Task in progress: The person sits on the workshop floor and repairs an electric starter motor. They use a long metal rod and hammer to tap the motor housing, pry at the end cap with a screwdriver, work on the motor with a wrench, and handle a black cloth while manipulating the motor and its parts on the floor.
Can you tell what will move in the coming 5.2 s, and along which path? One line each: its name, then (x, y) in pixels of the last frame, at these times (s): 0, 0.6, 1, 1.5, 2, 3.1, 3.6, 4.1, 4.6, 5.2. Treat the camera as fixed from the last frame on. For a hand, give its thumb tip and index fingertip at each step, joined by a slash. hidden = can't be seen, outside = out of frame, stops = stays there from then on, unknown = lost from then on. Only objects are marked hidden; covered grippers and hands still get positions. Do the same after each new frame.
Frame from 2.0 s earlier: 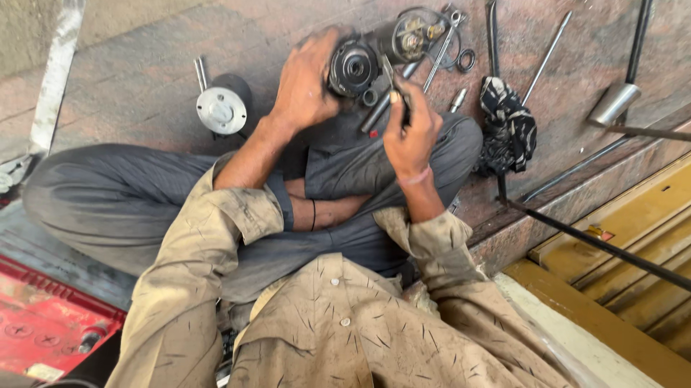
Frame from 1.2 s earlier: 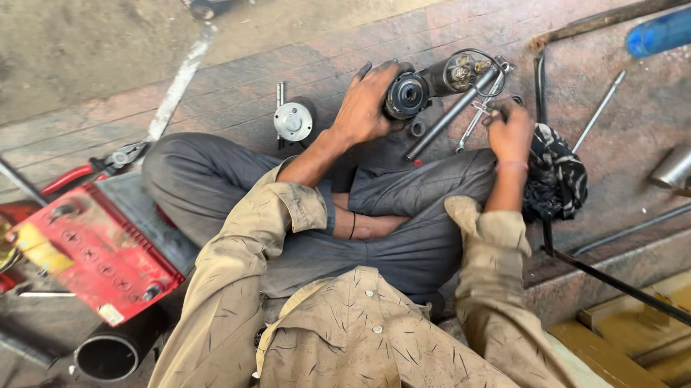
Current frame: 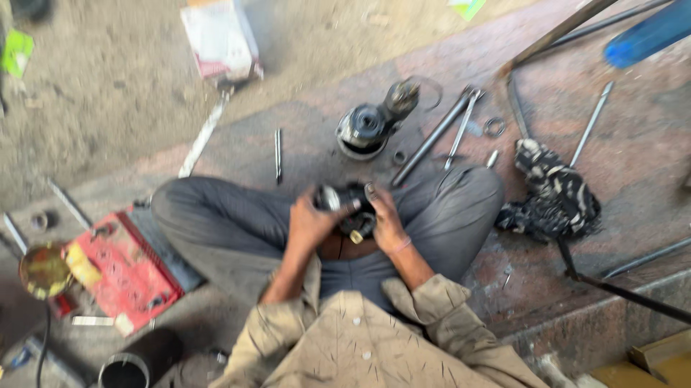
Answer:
black motor body with silver end cap: (341, 203) (356, 206) (340, 182) (345, 100) (359, 89) (365, 106) (368, 103) (380, 107) (376, 109) (371, 104)
left hand: (354, 204)/(327, 196) (374, 229)/(354, 185) (369, 196)/(335, 163) (381, 108)/(336, 78) (390, 93)/(348, 66) (398, 111)/(354, 82) (402, 106)/(356, 79) (410, 120)/(370, 82) (399, 121)/(375, 85) (396, 122)/(376, 93)
right hand: (371, 188)/(356, 181) (379, 177)/(354, 182) (387, 171)/(367, 172) (386, 170)/(365, 174) (385, 168)/(367, 169) (387, 173)/(371, 172) (388, 172)/(373, 171) (388, 173)/(377, 172) (417, 72)/(396, 79) (395, 93)/(391, 92)

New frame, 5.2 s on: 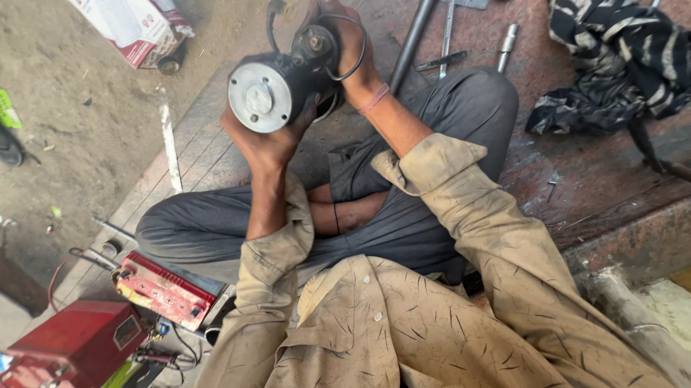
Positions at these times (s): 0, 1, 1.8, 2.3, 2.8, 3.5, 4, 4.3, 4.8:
black motor body with silver end cap: (271, 92) (261, 109) (272, 109) (305, 91) (217, 92) (217, 82) (214, 85) (220, 84) (228, 85)
starter drive housing with solenoid: (315, 56) (308, 75) (316, 72) (346, 49) (293, 60) (298, 55) (288, 51) (286, 50) (298, 63)
left hand: (315, 98)/(272, 72) (308, 113)/(249, 87) (319, 122)/(291, 91) (305, 106)/(267, 60) (275, 103)/(232, 48) (285, 115)/(249, 47) (276, 110)/(240, 49) (271, 109)/(240, 48) (274, 107)/(248, 50)
right hand: (314, 36)/(310, 33) (316, 56)/(321, 40) (325, 49)/(320, 45) (294, 99)/(291, 27) (236, 138)/(203, 64) (211, 120)/(205, 56) (200, 116)/(206, 82) (204, 106)/(207, 77) (206, 116)/(204, 69)

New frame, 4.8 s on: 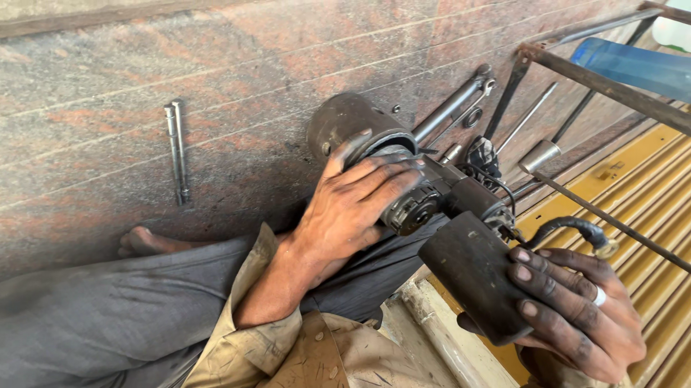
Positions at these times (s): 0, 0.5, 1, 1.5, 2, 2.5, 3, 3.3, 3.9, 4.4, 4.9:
black motor body with silver end cap: (480, 276) (457, 258) (448, 245) (451, 243) (465, 257) (454, 244) (412, 220) (432, 272) (425, 304) (418, 321) (414, 336)
starter drive housing with solenoid: (430, 194) (433, 188) (430, 178) (434, 176) (434, 178) (427, 187) (389, 184) (404, 218) (390, 231) (383, 218) (371, 219)
left hand: (375, 217)/(417, 174) (377, 219)/(417, 174) (380, 220)/(421, 174) (379, 223)/(423, 180) (384, 215)/(432, 191) (373, 237)/(415, 191) (379, 214)/(399, 185) (386, 241)/(416, 215) (386, 262)/(408, 229) (382, 250)/(402, 218) (384, 236)/(394, 206)
right hand: (496, 330)/(530, 299) (470, 311)/(504, 264) (461, 300)/(494, 253) (477, 303)/(495, 251) (489, 308)/(514, 266) (473, 296)/(509, 244) (432, 237)/(432, 211) (411, 295)/(448, 259) (402, 324)/(449, 288) (409, 318)/(458, 267) (423, 332)/(456, 296)

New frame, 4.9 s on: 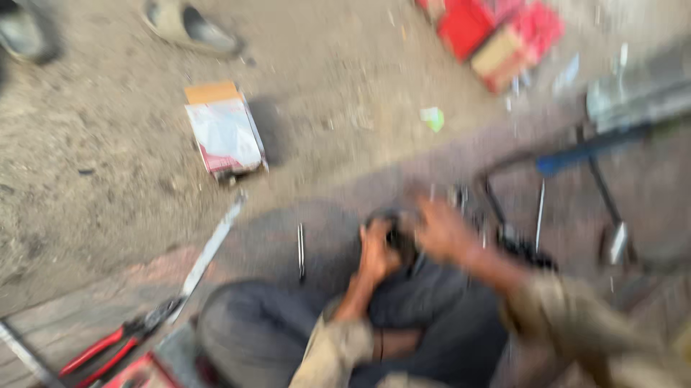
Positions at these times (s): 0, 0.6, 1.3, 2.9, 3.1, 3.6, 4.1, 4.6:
black motor body with silver end cap: (404, 239) (399, 236) (399, 222) (406, 211) (405, 214) (415, 223) stops
starter drive housing with solenoid: (391, 232) (391, 225) (389, 217) (398, 219) (400, 222) (398, 226) (436, 233) (411, 220)
left hand: (406, 245)/(398, 218) (402, 246)/(398, 219) (403, 239)/(395, 210) (402, 233)/(396, 201) (401, 234)/(399, 209) (414, 247)/(405, 214) (419, 253)/(415, 218) (428, 255)/(421, 207)
right hand: (402, 229)/(400, 198) (403, 243)/(404, 231) (401, 226)/(402, 215) (410, 216)/(410, 206) (409, 221)/(410, 212) (423, 219)/(422, 209) unknown

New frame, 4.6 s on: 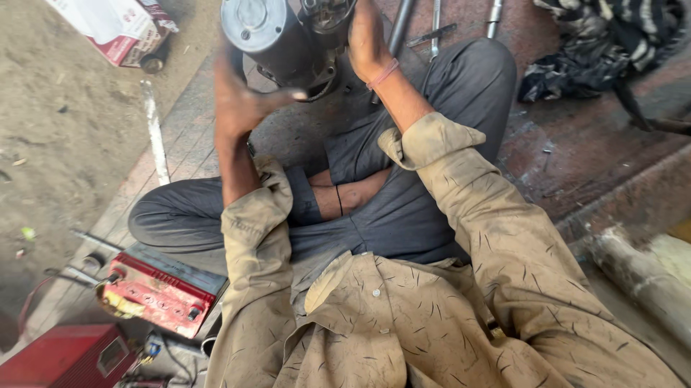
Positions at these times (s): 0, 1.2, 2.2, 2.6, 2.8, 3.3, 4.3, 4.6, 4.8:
black motor body with silver end cap: (270, 32) (270, 32) (270, 32) (283, 55) (259, 50) (284, 41) (261, 59) stops
starter drive housing with solenoid: (322, 30) (332, 4) (331, 13) (320, 33) (318, 40) (326, 39) (315, 39) stops
left hand: (308, 96)/(260, 20) (180, 162)/(90, 74) unknown
right hand: outside outside (338, 6)/outside (328, 15)/outside (326, 3)/(313, 3) (328, 10)/outside outside (329, 10)/outside (326, 11)/outside

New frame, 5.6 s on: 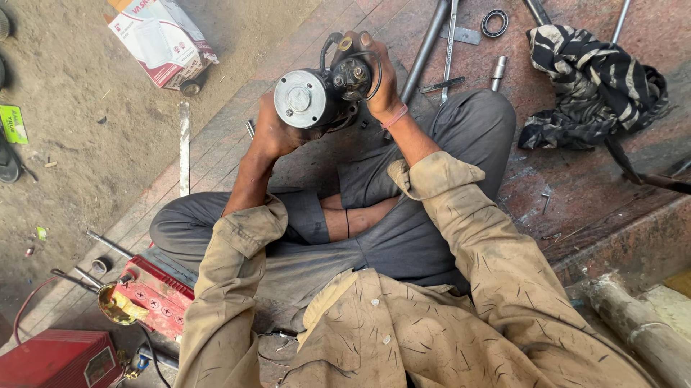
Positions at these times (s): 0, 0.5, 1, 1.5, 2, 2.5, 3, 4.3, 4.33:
black patterned cloth: (594, 91) (594, 91) (594, 91) (588, 78) (554, 61) (558, 86) stops
long steel bolt: (249, 129) (249, 129) (249, 129) (249, 129) (249, 129) (249, 129) (253, 153) (224, 108) (223, 109)
left hand: (323, 130)/(312, 89) (325, 130)/(307, 79) (323, 128)/(306, 70) (316, 128)/(303, 65) (237, 140)/(219, 130) (251, 130)/(244, 114) (242, 120)/(245, 115) (230, 113)/(230, 111) (230, 113)/(230, 112)
right hand: (356, 63)/(361, 36) (386, 59)/(369, 53) (582, 47)/(571, 44) (599, 100)/(628, 80) (564, 78)/(588, 59) (478, 67)/(479, 57) (312, 172)/(320, 161) (281, 154)/(283, 150) (282, 154)/(283, 151)

